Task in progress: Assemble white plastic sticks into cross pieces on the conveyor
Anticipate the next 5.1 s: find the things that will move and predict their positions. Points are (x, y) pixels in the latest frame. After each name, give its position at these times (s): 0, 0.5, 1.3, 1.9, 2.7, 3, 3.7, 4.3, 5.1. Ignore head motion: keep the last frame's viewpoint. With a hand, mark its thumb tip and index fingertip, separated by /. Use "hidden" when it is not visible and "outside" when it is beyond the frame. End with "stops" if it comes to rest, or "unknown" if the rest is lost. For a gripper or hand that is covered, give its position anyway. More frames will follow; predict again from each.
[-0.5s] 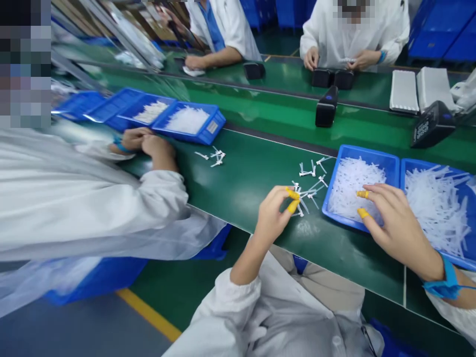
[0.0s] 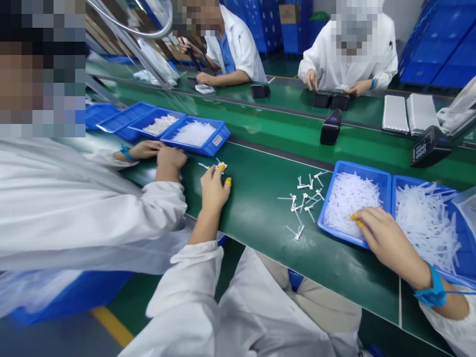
white plastic cross piece: (222, 168) (223, 176) (334, 257) (332, 258) stops
thin white plastic stick: hidden hidden (367, 198) (356, 207) (329, 256) stops
left hand: (228, 180)/(225, 170) (228, 179)/(226, 182) (322, 269)/(336, 270) (326, 268)/(329, 268) (319, 260)/(325, 261) (318, 262)/(320, 263) (318, 260)/(325, 260) stops
right hand: (359, 223)/(352, 224) (364, 217)/(358, 213) (377, 204)/(372, 200) (363, 214)/(359, 210) (339, 267)/(330, 267) (336, 266)/(329, 265) (339, 262)/(335, 264) (340, 261)/(338, 263) (340, 260)/(334, 259)

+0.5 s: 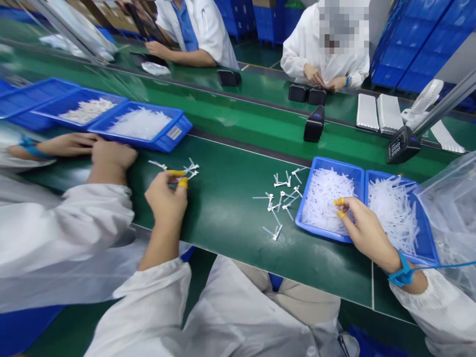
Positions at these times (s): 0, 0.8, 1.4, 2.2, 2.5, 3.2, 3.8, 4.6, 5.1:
white plastic cross piece: (184, 177) (313, 255) (312, 256) (308, 259) stops
thin white plastic stick: hidden (343, 194) (333, 203) (309, 255) (310, 256) (312, 255) (312, 255) (311, 255) hidden
left hand: (191, 180)/(189, 183) (302, 267)/(316, 267) (306, 266)/(309, 266) (299, 259)/(304, 259) (298, 261)/(300, 262) (298, 259)/(305, 258) (300, 258)/(307, 258) (300, 256)/(306, 261) (299, 254)/(303, 259)
right hand: (341, 212)/(336, 209) (353, 200)/(348, 196) (340, 210)/(336, 206) (318, 264)/(309, 266) (315, 263)/(308, 263) (318, 258)/(314, 261) (319, 258)/(317, 260) (319, 257)/(313, 257) (318, 258)/(315, 261)

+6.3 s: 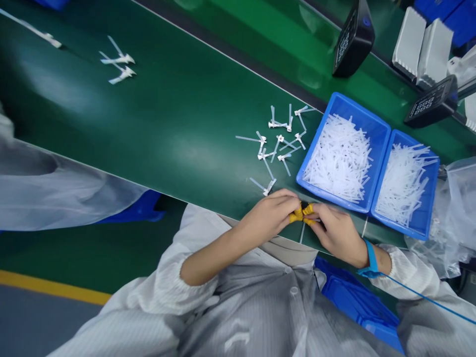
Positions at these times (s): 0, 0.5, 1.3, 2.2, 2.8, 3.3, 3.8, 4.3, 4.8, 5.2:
white plastic cross piece: (303, 218) (306, 227) (310, 221) (310, 222) (309, 221) (311, 227) (306, 223) (268, 158) stops
white plastic cross piece: (125, 60) (125, 60) (125, 60) (125, 60) (125, 60) (125, 60) (125, 60) (125, 60) (125, 60) (133, 74)
white plastic cross piece: (126, 72) (126, 72) (126, 72) (126, 72) (126, 72) (126, 72) (126, 72) (126, 72) (126, 72) (138, 83)
left hand: (294, 211)/(293, 220) (303, 223)/(306, 211) (311, 233)/(307, 223) (309, 229)/(303, 226) (308, 229)/(304, 229) (307, 230)/(310, 232) (303, 231)/(310, 224) (250, 178)/(258, 163) unknown
right hand: (311, 220)/(305, 219) (315, 235)/(307, 240) (321, 231)/(322, 235) (319, 233)/(322, 232) (316, 230)/(321, 228) (321, 234)/(325, 231) (317, 229)/(314, 225) (355, 219)/(362, 210) (335, 199)/(333, 187) (345, 193)/(337, 190)

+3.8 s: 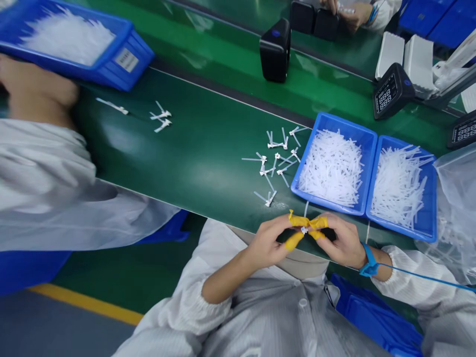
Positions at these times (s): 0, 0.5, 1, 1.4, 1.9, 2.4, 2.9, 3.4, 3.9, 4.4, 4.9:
white plastic cross piece: (304, 229) (264, 172) stops
white plastic cross piece: (165, 114) (165, 114) (165, 114) (166, 122) (255, 192) (305, 227) (303, 224) (300, 212) (298, 209) (308, 217) (302, 216)
white plastic cross piece: (165, 123) (165, 123) (165, 123) (169, 128) (259, 197) (307, 232) (306, 230) (304, 231) stops
thin white plastic stick: hidden hidden hidden hidden hidden hidden hidden hidden (333, 192) (344, 199) hidden
left hand: (301, 236)/(306, 229) (250, 190)/(256, 176) unknown
right hand: (314, 233)/(309, 229) (346, 220)/(345, 209) (330, 203)/(328, 192) (339, 197)/(331, 195) (339, 196)/(330, 186) (338, 199)/(324, 186) (337, 198)/(328, 184) (337, 196)/(329, 184) (346, 195)/(336, 195) (355, 208)/(346, 206) (321, 236)/(309, 239)

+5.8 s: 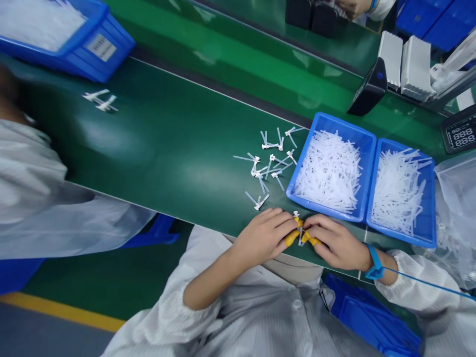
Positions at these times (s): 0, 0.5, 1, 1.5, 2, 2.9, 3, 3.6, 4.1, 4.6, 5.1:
white plastic cross piece: (296, 215) (296, 219) (295, 221) (292, 222) (284, 224) (282, 225) stops
thin white plastic stick: hidden hidden (305, 229) (308, 240) (288, 227) (293, 223) (292, 223) stops
left hand: (289, 232)/(297, 229) (289, 223)/(299, 216) (287, 222)/(299, 220) (283, 222)/(292, 221) (275, 225)/(282, 224) (270, 224)/(275, 231) (270, 223)/(275, 231) (266, 223)/(276, 229) stops
right hand: (315, 241)/(304, 243) (316, 237)/(305, 237) (316, 232)/(306, 229) (314, 242)/(307, 241) (296, 232)/(291, 232) (293, 226)/(287, 225) (293, 227)/(285, 223) (292, 229)/(284, 222) (292, 229)/(284, 223) (289, 228)/(283, 225) (290, 228)/(286, 228)

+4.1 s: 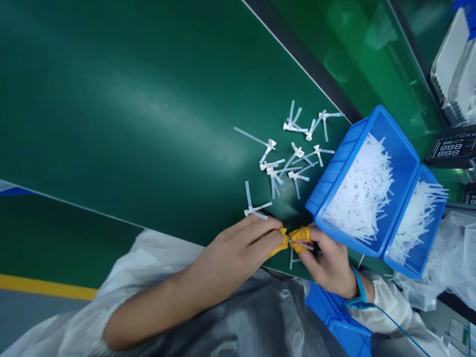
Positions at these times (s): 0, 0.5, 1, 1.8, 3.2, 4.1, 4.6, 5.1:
white plastic cross piece: (289, 239) (288, 239) (287, 241) (295, 247) (298, 248) (297, 243) (298, 240) (297, 244)
left hand: (274, 240)/(283, 243) (272, 241)/(281, 245) (271, 239)/(282, 246) (286, 248)/(291, 244) (293, 250)/(295, 246) (297, 254)/(287, 251) (292, 246)/(286, 249) (291, 244)/(290, 241)
right hand: (299, 246)/(293, 240) (297, 245)/(292, 244) (298, 246)/(294, 246) (308, 253)/(301, 255) (308, 249)/(308, 253) (305, 248)/(307, 250) (304, 244)/(304, 243) (307, 248)/(308, 250)

